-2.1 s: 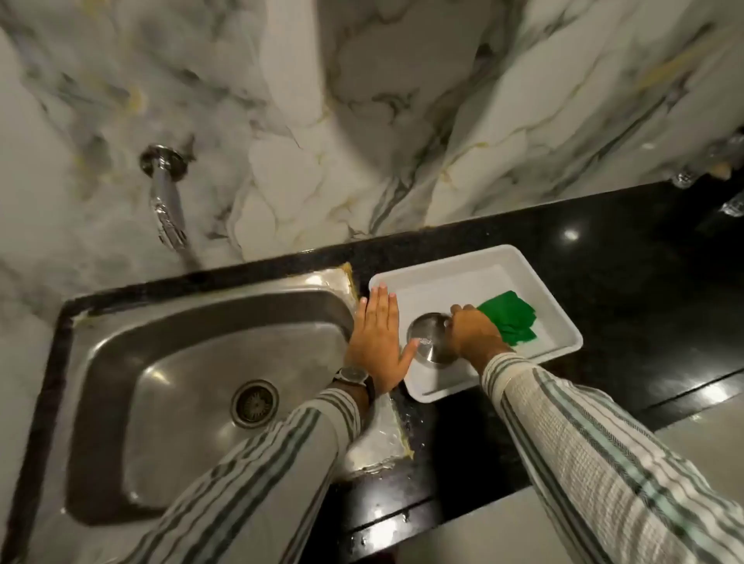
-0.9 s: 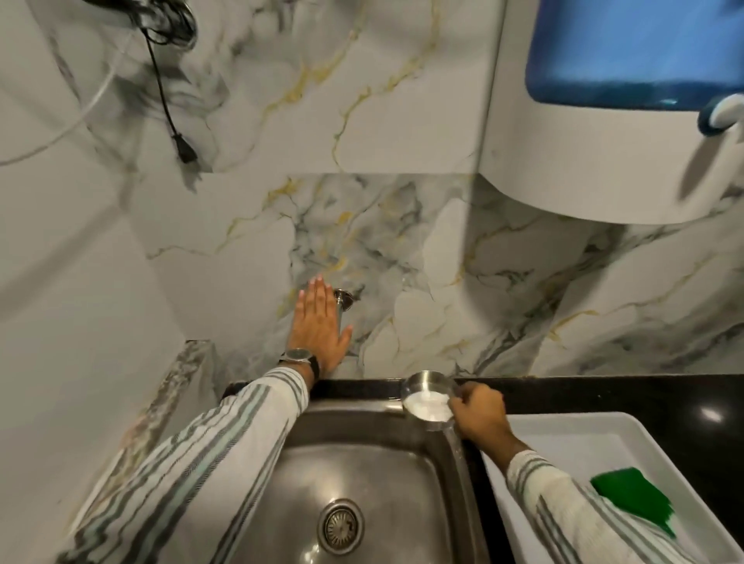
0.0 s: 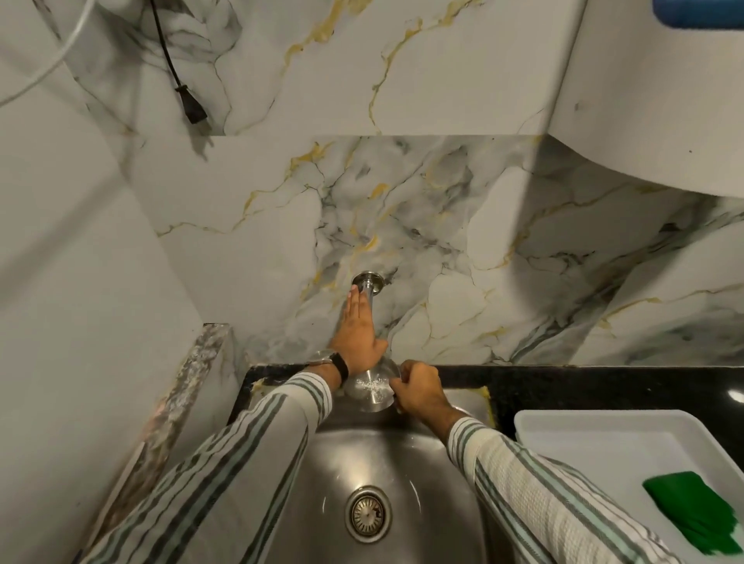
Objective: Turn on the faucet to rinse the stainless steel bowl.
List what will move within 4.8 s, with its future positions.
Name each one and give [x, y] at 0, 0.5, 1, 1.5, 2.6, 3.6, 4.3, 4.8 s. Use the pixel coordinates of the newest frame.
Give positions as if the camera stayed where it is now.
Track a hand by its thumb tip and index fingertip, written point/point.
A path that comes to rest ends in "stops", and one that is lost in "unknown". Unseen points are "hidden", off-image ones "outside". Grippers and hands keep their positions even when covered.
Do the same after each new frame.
stainless steel bowl: [372, 385] [370, 388] [375, 394] [369, 403] [397, 410] [406, 429] [408, 434] [395, 392]
right hand: [394, 382]/[398, 384] [392, 385]/[394, 386] [398, 391]/[400, 392] [395, 398]/[395, 399] [424, 419]/[423, 425] [430, 444]/[427, 449] [432, 431]/[429, 416] [413, 401]/[395, 387]

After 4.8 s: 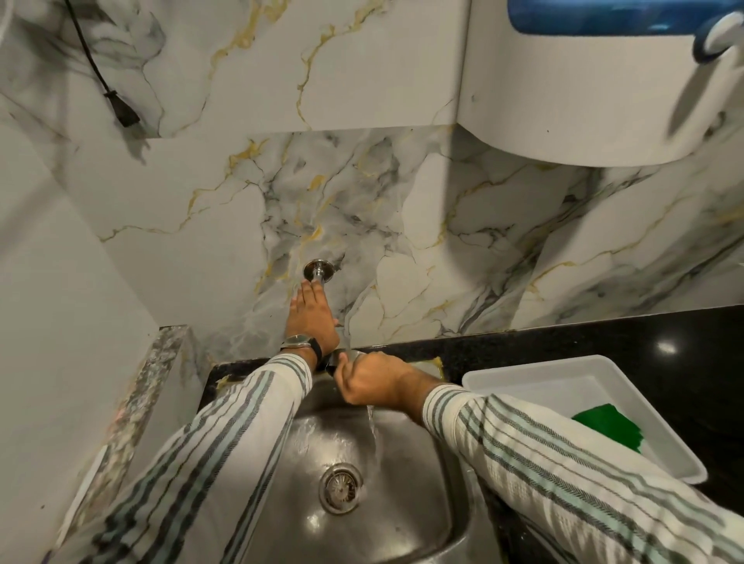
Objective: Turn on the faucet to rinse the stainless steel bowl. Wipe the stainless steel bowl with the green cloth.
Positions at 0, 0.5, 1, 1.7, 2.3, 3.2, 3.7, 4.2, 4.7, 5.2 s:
stainless steel bowl: [346, 363] [400, 371] [485, 363] [506, 375] [439, 380] [401, 379] [422, 384] [415, 379] [404, 364] [403, 360]
green cloth: [611, 427] [611, 427] [611, 427] [614, 420] [445, 367] [420, 402] [417, 367] [427, 389] [412, 367] [460, 344]
left hand: [334, 321]/[313, 279] [358, 311]/[331, 287] [475, 374]/[475, 375] [495, 375]/[493, 384] [423, 353]/[421, 386] [384, 365]/[371, 396] [393, 347]/[406, 389] [395, 348]/[388, 389] [383, 335]/[384, 371] [389, 347]/[382, 363]
right hand: [363, 368]/[347, 358] [427, 355]/[426, 351] [543, 345]/[542, 349] [615, 412]/[621, 417] [457, 391]/[448, 366] [412, 401]/[397, 394] [432, 399]/[420, 363] [421, 388]/[406, 384] [428, 387]/[415, 362] [454, 341]/[437, 327]

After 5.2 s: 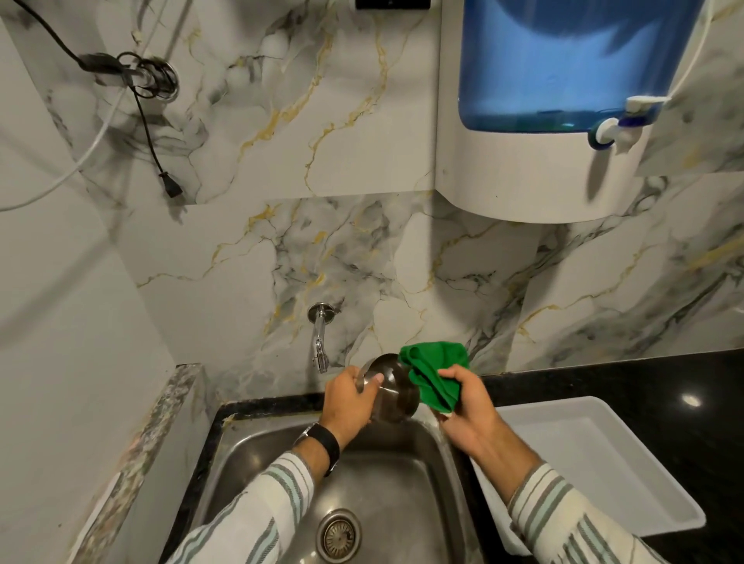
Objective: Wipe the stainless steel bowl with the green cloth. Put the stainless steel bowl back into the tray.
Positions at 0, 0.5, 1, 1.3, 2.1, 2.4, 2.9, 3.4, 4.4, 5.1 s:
stainless steel bowl: [389, 388] [398, 387] [397, 380] [406, 384] [400, 378] [397, 387] [394, 400] [421, 408] [511, 445] [528, 472]
green cloth: [436, 371] [409, 361] [435, 362] [413, 358] [437, 366] [442, 364] [444, 456] [568, 452] [608, 474] [608, 474]
left hand: [377, 377]/[371, 391] [373, 382]/[380, 372] [385, 383]/[376, 368] [380, 373]/[395, 365] [370, 366]/[375, 348] [375, 367]/[381, 366] [371, 378]/[369, 377] [403, 390]/[402, 397] [487, 433]/[489, 448] [500, 463]/[502, 467]
right hand: [433, 370]/[420, 359] [422, 378]/[404, 336] [426, 381]/[431, 345] [425, 378]/[420, 333] [426, 383]/[440, 347] [437, 355]/[422, 355] [444, 466]/[433, 451] [580, 466]/[570, 456] [537, 435]/[542, 448] [545, 463]/[552, 480]

